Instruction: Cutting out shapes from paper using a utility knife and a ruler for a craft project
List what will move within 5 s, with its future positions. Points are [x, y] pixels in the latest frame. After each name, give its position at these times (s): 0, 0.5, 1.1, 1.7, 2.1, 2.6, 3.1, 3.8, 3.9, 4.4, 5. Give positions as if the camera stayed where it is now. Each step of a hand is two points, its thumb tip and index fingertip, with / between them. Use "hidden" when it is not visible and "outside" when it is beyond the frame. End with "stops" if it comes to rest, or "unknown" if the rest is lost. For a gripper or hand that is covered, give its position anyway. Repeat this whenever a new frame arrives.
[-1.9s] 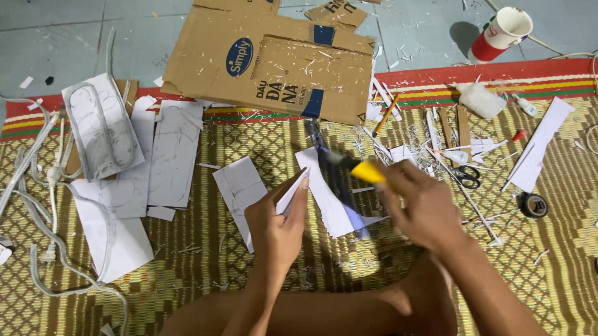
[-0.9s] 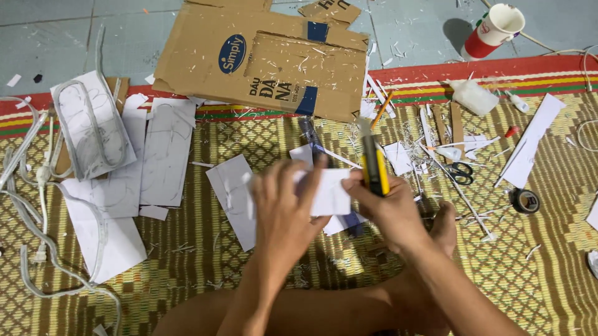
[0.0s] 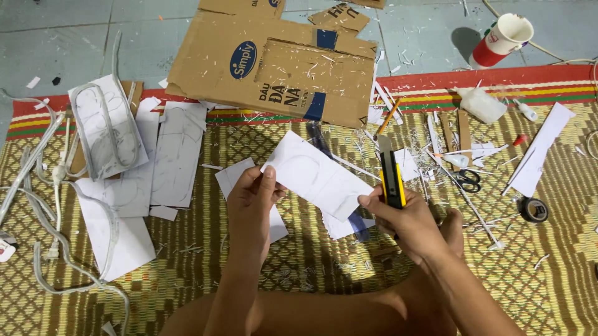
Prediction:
yellow and black utility knife: [392, 177] [373, 190] [372, 184] [379, 177] [376, 178] [352, 193] [347, 202] [370, 183] [370, 192] [352, 196] [347, 201]
small white card with pencil arch: [316, 175] [305, 176] [314, 186] [334, 187] [335, 189] [328, 193] [314, 188] stops
left hand: [270, 173]/[278, 172] [293, 181]/[288, 165] [289, 183]/[294, 166] [303, 192]/[314, 170] [306, 196]/[315, 172] [322, 191]/[326, 187] [303, 186]/[304, 171] [306, 189]/[308, 171] [306, 185]/[306, 168] [301, 194]/[307, 174] [302, 184]/[303, 166]
right hand: [366, 203]/[370, 200] [346, 215]/[355, 214] [347, 205]/[351, 202] [356, 199]/[359, 194] [355, 200]/[357, 195] [338, 203]/[347, 207] [351, 212]/[359, 210] [371, 193]/[384, 194] [370, 200]/[378, 200] [351, 204]/[367, 203] [345, 213]/[360, 207]

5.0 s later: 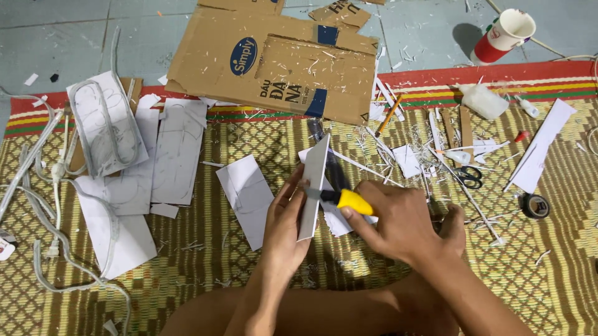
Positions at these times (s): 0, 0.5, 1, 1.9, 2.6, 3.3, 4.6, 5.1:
yellow and black utility knife: [348, 200] [365, 172] [372, 147] [423, 130] [402, 155] [406, 139] [402, 139] [402, 164]
small white card with pencil arch: [314, 188] [314, 186] [317, 181] [335, 101] [348, 123] [353, 131] [357, 134] [354, 130]
left hand: [303, 182]/[303, 164] [304, 184]/[305, 165] [308, 182]/[310, 163] [351, 115]/[339, 109] [352, 116]/[334, 97] [353, 122]/[353, 111] [362, 123]/[335, 99] [352, 127]/[325, 99]
right hand: [346, 212]/[361, 205] [367, 179]/[374, 178] [373, 157]/[385, 156] [389, 151]/[394, 157] [401, 164]/[408, 174] [404, 148]/[407, 157] [404, 144]/[399, 161] [404, 170]/[401, 188]

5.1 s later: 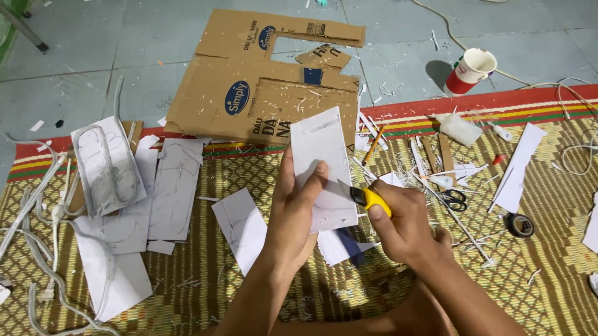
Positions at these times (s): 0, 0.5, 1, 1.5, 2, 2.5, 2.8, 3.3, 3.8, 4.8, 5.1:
yellow and black utility knife: [370, 198] [378, 190] [376, 187] [380, 166] [372, 206] [374, 194] [386, 164] [407, 169] [402, 213] [386, 219] [383, 219]
small white card with pencil arch: [324, 170] [328, 173] [329, 177] [331, 180] [327, 177] [329, 179] [343, 190] [341, 187] [315, 184] [299, 193] [293, 193]
left hand: [320, 169]/[299, 143] [326, 169]/[305, 143] [330, 174]/[309, 147] [331, 175]/[312, 149] [324, 175]/[305, 152] [330, 177]/[310, 151] [341, 189]/[324, 152] [343, 193]/[308, 143] [320, 196]/[290, 146] [270, 181]/[309, 167] [260, 180]/[304, 167]
right hand: [371, 203]/[373, 220] [380, 195]/[377, 209] [374, 193]/[376, 206] [383, 171]/[381, 187] [373, 211]/[376, 229] [373, 198]/[372, 211] [387, 170]/[387, 189] [416, 163]/[392, 189] [390, 218]/[395, 236] [375, 219]/[384, 242] [374, 220]/[383, 243]

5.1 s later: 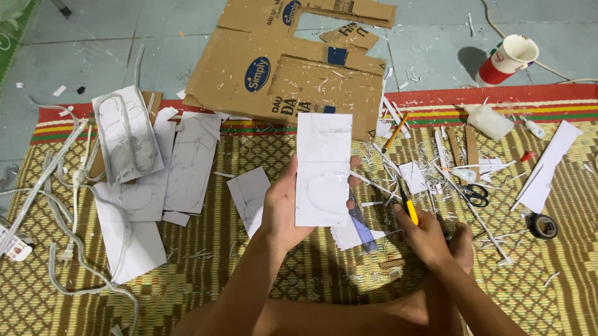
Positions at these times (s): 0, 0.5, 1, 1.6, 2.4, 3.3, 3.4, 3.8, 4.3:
yellow and black utility knife: [408, 205] [415, 209] [384, 200] [372, 206] [375, 200] [384, 188] [384, 188] [387, 183] [390, 194]
small white card with pencil arch: [323, 170] [316, 165] [312, 165] [310, 166] [311, 167] [317, 162] stops
left hand: [291, 153]/[336, 143] [290, 156]/[334, 138] [322, 163]/[343, 155] [316, 164]/[334, 150] [306, 157]/[333, 149] [340, 166]/[328, 136] [339, 166]/[330, 136] [339, 160]/[329, 133] [334, 162]/[330, 135]
right hand: [398, 206]/[405, 229] [389, 219]/[391, 222] [359, 211]/[359, 203] [358, 207]/[360, 210] [357, 206]/[357, 201] [348, 201]/[363, 207] [348, 204]/[364, 208] [353, 206]/[363, 202] [354, 207]/[371, 196]

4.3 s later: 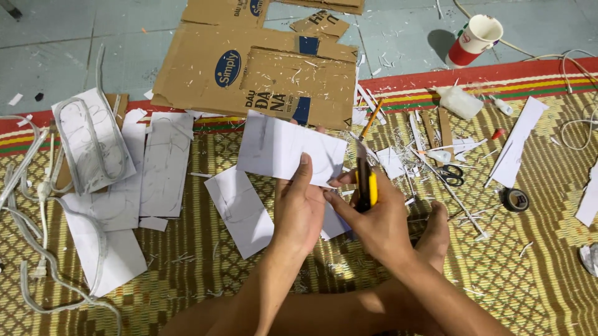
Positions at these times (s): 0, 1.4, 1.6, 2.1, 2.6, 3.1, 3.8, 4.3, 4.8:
yellow and black utility knife: [366, 182] [377, 196] [372, 200] [363, 196] [325, 205] [357, 216] [344, 208] [346, 212] [338, 225]
small white card with pencil arch: [292, 151] [329, 187] [329, 187] [334, 186] [302, 197] [323, 201] [312, 203] [317, 203] [300, 198]
white card with pencil lines: [239, 210] [239, 210] [232, 212] [264, 213] [259, 219] [264, 211] [276, 216] [276, 219] [268, 220]
left hand: [306, 154]/[302, 127] [240, 205]/[194, 184] [246, 207]/[198, 183] [269, 208]/[241, 194] [261, 213]/[231, 200] [259, 205]/[239, 194] [267, 212]/[256, 207] [262, 214]/[250, 205] [257, 218]/[246, 207]
right hand: [331, 197]/[348, 185] [363, 208]/[366, 214] [359, 212]/[361, 210] [339, 216]/[357, 204] [310, 218]/[316, 223] [336, 222]/[347, 232] [325, 222]/[335, 231] [331, 226]/[336, 226] [319, 236]/[328, 236]

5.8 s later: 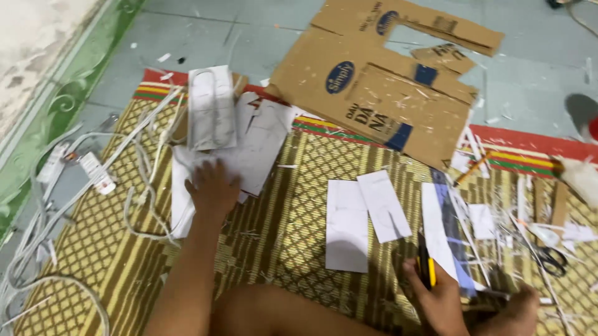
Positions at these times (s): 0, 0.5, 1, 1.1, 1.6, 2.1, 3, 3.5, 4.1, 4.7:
blank white sheet: [183, 198] [183, 198] [183, 198] [183, 198] [183, 200] [148, 208] [151, 213] stops
long white sheet with pencil sketch: [264, 145] [264, 145] [264, 145] [264, 145] [264, 145] [264, 145] [259, 129] [279, 119] [405, 158] [311, 151]
grey cable: [182, 217] [163, 220] [128, 211] [96, 223] stops
left hand: [238, 179]/[217, 162] [231, 180]/[219, 162] [149, 216]/[133, 205] [172, 216]/[151, 203] [182, 229]/[178, 223] [173, 219]/[150, 202] [235, 158]/[232, 148] [281, 161]/[293, 169] [376, 188]/[423, 226] [284, 168]/[283, 168]

